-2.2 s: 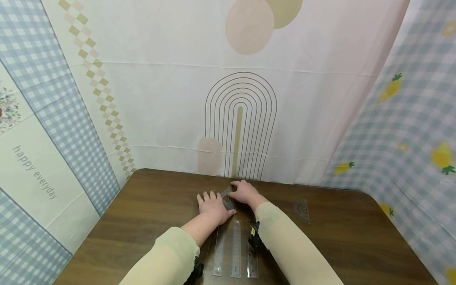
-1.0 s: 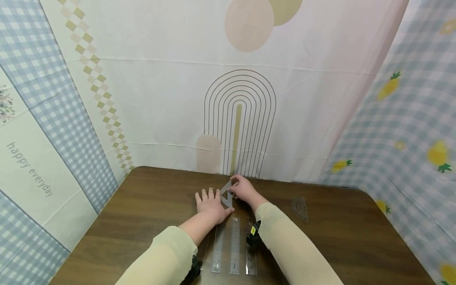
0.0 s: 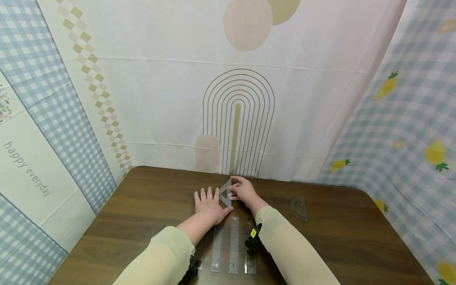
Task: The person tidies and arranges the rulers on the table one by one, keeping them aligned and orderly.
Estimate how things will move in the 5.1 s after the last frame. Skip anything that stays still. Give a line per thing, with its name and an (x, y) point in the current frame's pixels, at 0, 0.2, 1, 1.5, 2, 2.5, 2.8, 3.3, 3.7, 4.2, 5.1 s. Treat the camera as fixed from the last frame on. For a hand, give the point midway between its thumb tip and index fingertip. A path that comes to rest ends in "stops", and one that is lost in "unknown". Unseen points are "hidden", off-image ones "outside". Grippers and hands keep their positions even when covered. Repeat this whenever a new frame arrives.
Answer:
clear triangular set square: (227, 193) (228, 193) (237, 193) (247, 201) (258, 213) (265, 225) (267, 230) (269, 232) stops
right hand: (232, 181) (233, 180) (245, 182) (256, 189) (268, 202) (276, 215) (278, 219) (280, 221) (280, 221) (276, 220) (274, 228)

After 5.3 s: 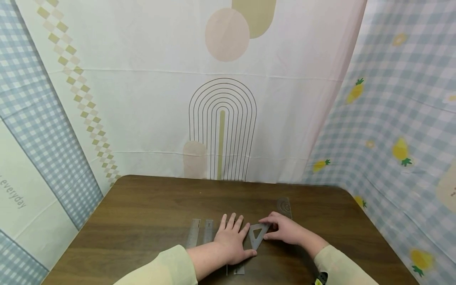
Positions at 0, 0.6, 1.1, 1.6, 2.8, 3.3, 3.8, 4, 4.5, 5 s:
clear triangular set square: (257, 234) (262, 233) (263, 234) (263, 234) (260, 238) (260, 238) (260, 237) (259, 237) (260, 237) (274, 238)
right hand: (262, 228) (269, 233) (271, 236) stops

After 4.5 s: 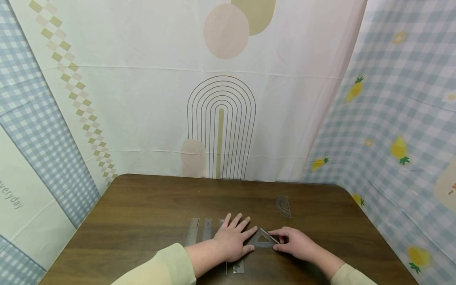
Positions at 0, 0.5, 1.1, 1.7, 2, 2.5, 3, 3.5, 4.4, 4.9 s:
clear triangular set square: (263, 239) (282, 237) stops
right hand: (270, 239) (272, 237) (276, 236) (283, 225) (286, 217) (289, 203) (288, 198) stops

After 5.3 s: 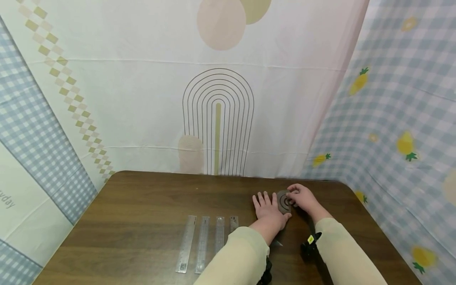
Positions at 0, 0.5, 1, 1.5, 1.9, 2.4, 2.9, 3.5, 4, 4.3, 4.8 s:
clear semicircular protractor: (284, 202) (284, 203) (285, 203) (288, 208) (290, 213) (293, 221) (295, 229) stops
right hand: (288, 192) (289, 191) (292, 193) (297, 196) (301, 202) (305, 213) (308, 221) (306, 221) (299, 223) stops

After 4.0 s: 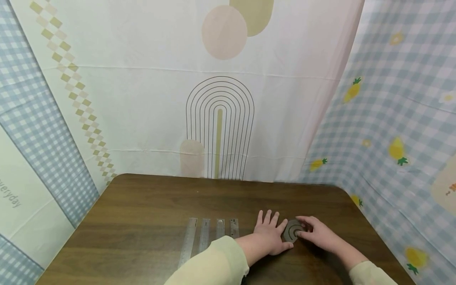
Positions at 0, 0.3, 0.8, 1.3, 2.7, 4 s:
right hand: (297, 225) (297, 226) (298, 227) (300, 229) (303, 232) (305, 233)

